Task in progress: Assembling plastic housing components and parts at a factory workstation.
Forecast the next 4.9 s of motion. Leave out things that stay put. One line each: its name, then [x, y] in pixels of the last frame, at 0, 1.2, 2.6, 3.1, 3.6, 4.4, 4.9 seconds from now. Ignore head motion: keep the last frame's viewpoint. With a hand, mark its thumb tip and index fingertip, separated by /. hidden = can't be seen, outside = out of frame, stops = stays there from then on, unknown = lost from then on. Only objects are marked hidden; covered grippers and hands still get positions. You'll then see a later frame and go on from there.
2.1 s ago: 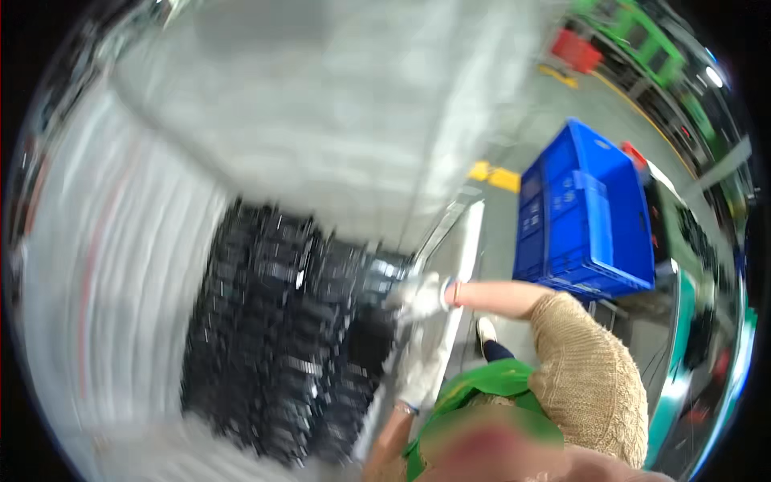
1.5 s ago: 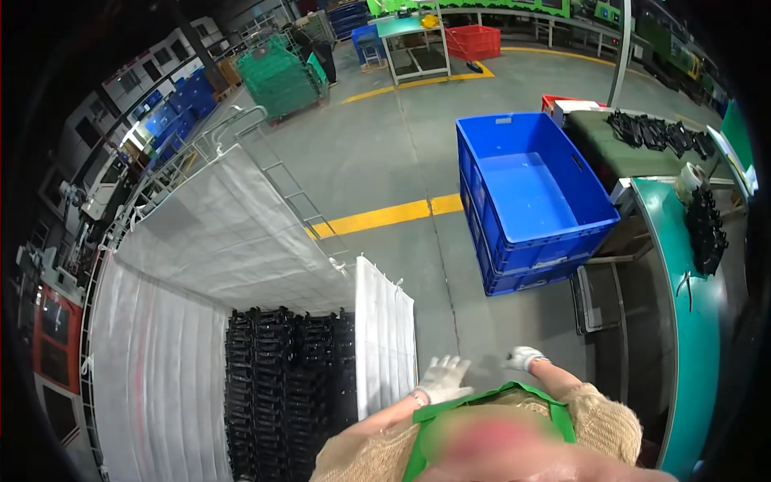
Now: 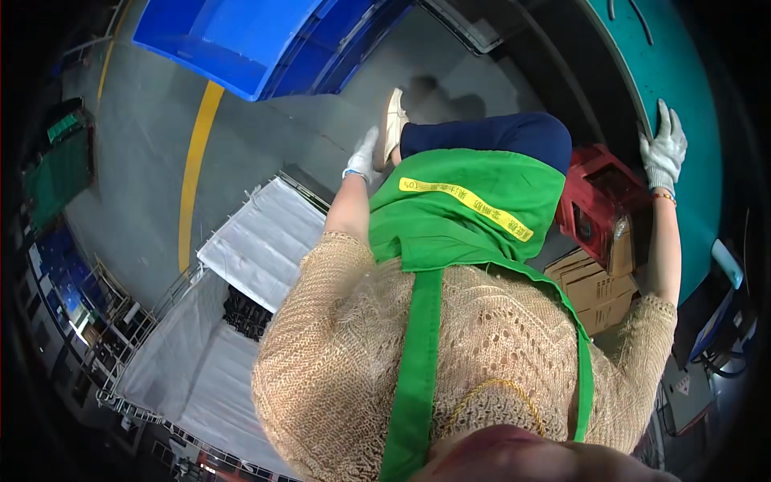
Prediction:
metal cutting pliers: [626, 12] [626, 12] [626, 12] [626, 12] [626, 12] [626, 12] outside
white slip-on shoe: [392, 125] [357, 24] [405, 63] [389, 106] [392, 133] hidden hidden
left hand: [374, 125]/[368, 141] [339, 21]/[377, 26] [406, 80]/[379, 61] [396, 115]/[369, 107] [393, 135]/[374, 137] [513, 37]/[506, 26] unknown

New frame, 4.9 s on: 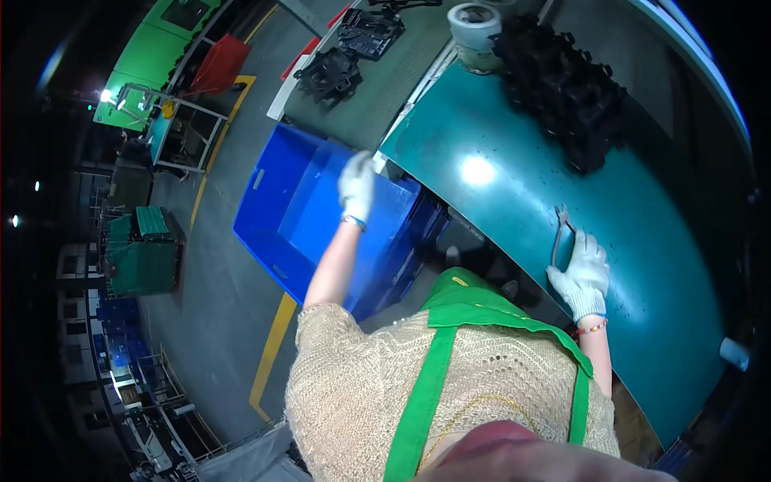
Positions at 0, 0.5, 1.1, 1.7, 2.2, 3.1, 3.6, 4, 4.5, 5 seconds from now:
metal cutting pliers: [563, 229] [581, 229] [551, 192] [476, 97] [681, 257] [561, 188] [528, 166] [518, 161] stops
black plastic housing: [325, 80] [325, 86] [327, 105] [386, 144] [454, 124] [482, 136] [486, 137] [483, 140] stops
black plastic housing: [333, 71] [327, 74] [320, 86] [422, 86] [644, 220] [659, 226] stops
left hand: [371, 160]/[366, 153] [317, 86]/[320, 85] [324, 100]/[325, 103] [377, 129]/[384, 116] [438, 117]/[435, 121] [468, 125]/[458, 116] [465, 133]/[462, 122] [468, 138]/[463, 134] [459, 133]/[463, 131] [458, 132]/[463, 128]
right hand: [557, 270]/[582, 233] [591, 248]/[598, 234] [560, 187]/[548, 168] [457, 114]/[465, 88] [675, 249]/[678, 234] [554, 186]/[548, 183] [529, 185]/[533, 166] [529, 172]/[531, 160] [533, 172]/[531, 148] [538, 166]/[532, 153]

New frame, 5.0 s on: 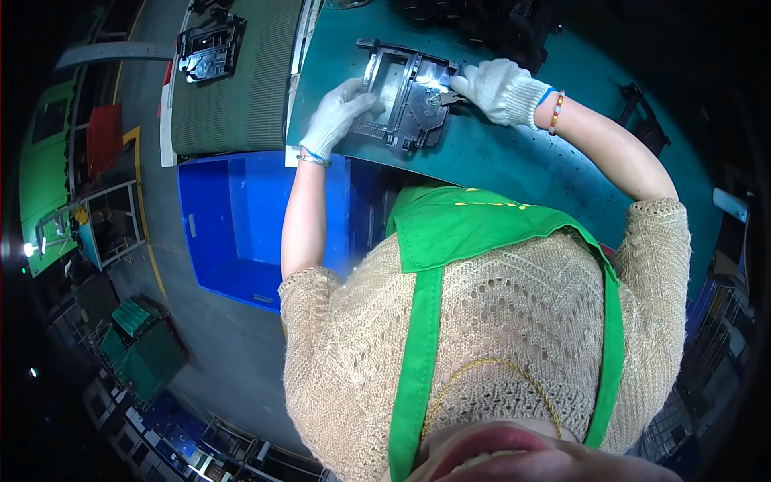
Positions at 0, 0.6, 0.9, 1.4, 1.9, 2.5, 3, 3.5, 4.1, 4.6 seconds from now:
metal cutting pliers: [453, 99] [435, 39] [410, 48] [474, 77] [446, 90] [456, 89] [646, 158] [636, 156] [651, 156] [584, 91]
black plastic housing: [405, 96] [365, 79] [365, 80] [374, 94] [376, 102] [379, 96] [409, 90] [406, 96] [583, 99] [544, 29]
black plastic housing: [642, 120] [642, 120] [642, 120] [642, 120] [642, 120] [642, 120] [637, 137] [641, 135] [646, 123] [581, 49]
left hand: [373, 96]/[375, 85] [375, 88]/[351, 52] [383, 91]/[353, 56] [419, 106]/[398, 69] [421, 121]/[414, 79] [422, 113]/[416, 76] [420, 99]/[403, 59] [389, 103]/[358, 83] [604, 112]/[597, 56] [562, 33]/[553, 17]
right hand: [482, 97]/[467, 83] [450, 69]/[453, 33] [425, 70]/[426, 37] [458, 84]/[460, 93] [430, 90]/[438, 112] [446, 113]/[441, 113] [636, 167]/[641, 140] [625, 166]/[631, 142] [629, 146]/[640, 140] [562, 85]/[583, 70]

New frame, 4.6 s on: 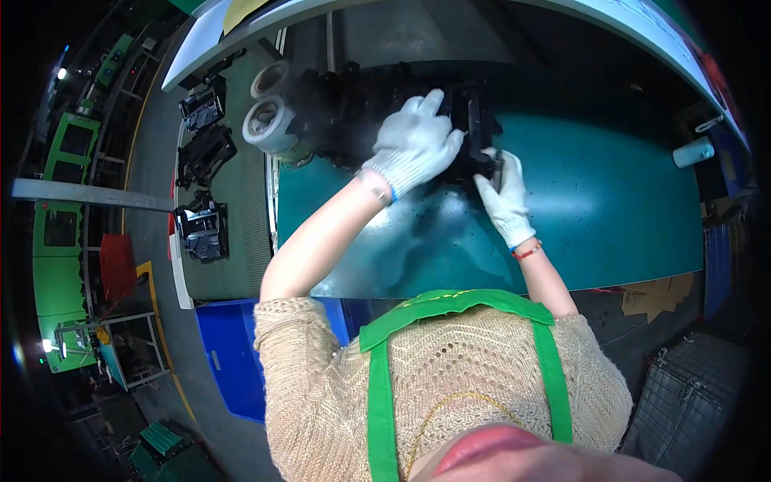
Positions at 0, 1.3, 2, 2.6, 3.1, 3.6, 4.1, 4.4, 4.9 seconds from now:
metal cutting pliers: [498, 171] [418, 250] [390, 230] [474, 210] [477, 230] [469, 220] [444, 205] [444, 204] [444, 221]
black plastic housing: [202, 230] [186, 238] [277, 261] [416, 257] [415, 245] [403, 254] [400, 253] [400, 252] [355, 229]
black plastic housing: [206, 234] [183, 244] [256, 283] [331, 282] [319, 246] stops
left hand: [451, 138]/[442, 123] [199, 227]/[189, 220] [262, 230]/[270, 223] [357, 223]/[346, 206] [353, 223]/[340, 208] [365, 241]/[371, 218] [368, 236]/[390, 214] [370, 236]/[388, 212] [316, 250]/[333, 240]
right hand: [476, 176]/[490, 152] [412, 258]/[400, 235] [385, 261]/[374, 215] [456, 225]/[453, 197] [471, 246]/[472, 213] [477, 241]/[467, 212] [462, 220]/[445, 195] [470, 205]/[463, 197] [443, 234]/[437, 207]

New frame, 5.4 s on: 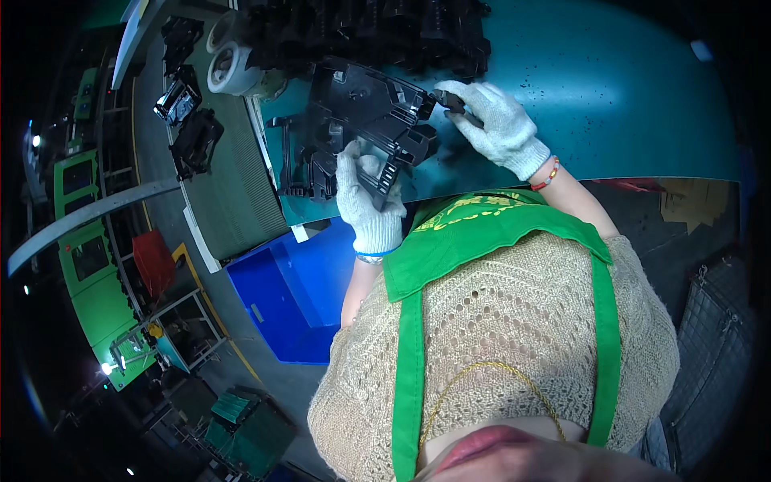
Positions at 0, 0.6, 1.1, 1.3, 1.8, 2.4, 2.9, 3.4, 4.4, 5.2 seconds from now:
metal cutting pliers: [452, 102] [433, 190] [609, 134] [646, 109] [603, 80] [573, 59] [428, 139] [398, 138] [363, 143] [343, 131]
black plastic housing: [371, 123] [424, 142] [541, 116] [600, 73] [571, 47] [510, 14] stops
black plastic housing: [301, 154] [301, 154] [330, 140] [397, 132] [499, 23] [486, 12] stops
black plastic housing: [196, 143] [196, 143] [196, 143] [196, 143] [196, 143] [196, 143] [196, 143] [202, 148] [177, 174] [252, 173]
black plastic housing: [194, 137] [194, 137] [194, 137] [194, 137] [194, 137] [194, 137] [194, 137] [200, 141] [180, 162] [277, 154]
left hand: [335, 157]/[351, 146] [407, 158]/[412, 156] [308, 173]/[291, 134] [377, 160]/[395, 108] outside [382, 56]/[345, 17] [244, 110]/[241, 115] [209, 146]/[220, 144] [186, 171]/[188, 168] [257, 187]/[267, 168]
right hand: [456, 115]/[442, 85] [455, 198]/[436, 186] [591, 165]/[584, 139] [617, 123]/[620, 100] [569, 83]/[581, 68] [542, 71]/[551, 39] [445, 152]/[425, 132] [398, 152]/[389, 127] [353, 160]/[353, 144] [336, 162]/[346, 143]

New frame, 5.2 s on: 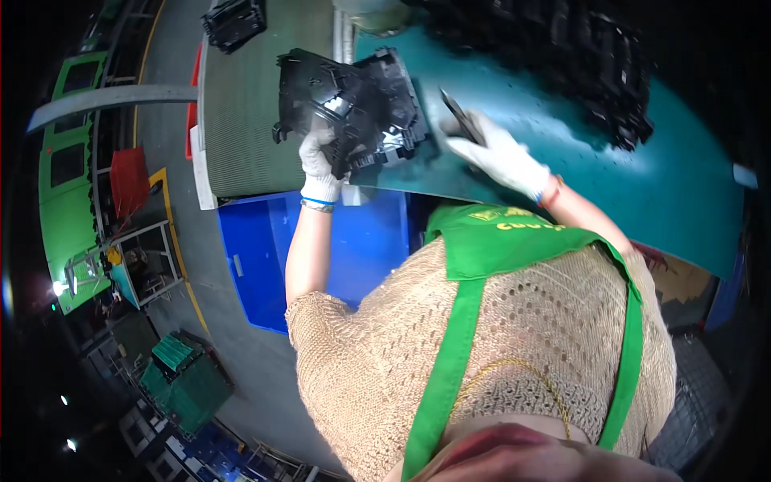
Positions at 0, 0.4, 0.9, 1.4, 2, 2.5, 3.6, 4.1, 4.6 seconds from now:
metal cutting pliers: [460, 118] [581, 153] [701, 227] [650, 186] [538, 144] [558, 120] [586, 127] [560, 145] [674, 191]
black plastic housing: [331, 114] [337, 164] [493, 145] [496, 134] [502, 139] [504, 137] [533, 133] [526, 139] [597, 167]
black plastic housing: [371, 106] [507, 102] [698, 185] [685, 184] stops
left hand: [325, 132]/[340, 115] [365, 167]/[372, 121] [457, 128]/[435, 113] [455, 120]/[414, 94] [460, 135]/[445, 109] [461, 124]/[456, 105] [534, 153]/[506, 101] [535, 159]/[528, 119] [548, 194]/[556, 136]
right hand: [447, 146]/[451, 129] [560, 156]/[579, 128] [696, 211]/[699, 216] [640, 192]/[650, 176] [562, 155]/[552, 125] [562, 135]/[567, 119] [566, 148]/[568, 146] [548, 148]/[544, 152] [654, 211]/[664, 197]

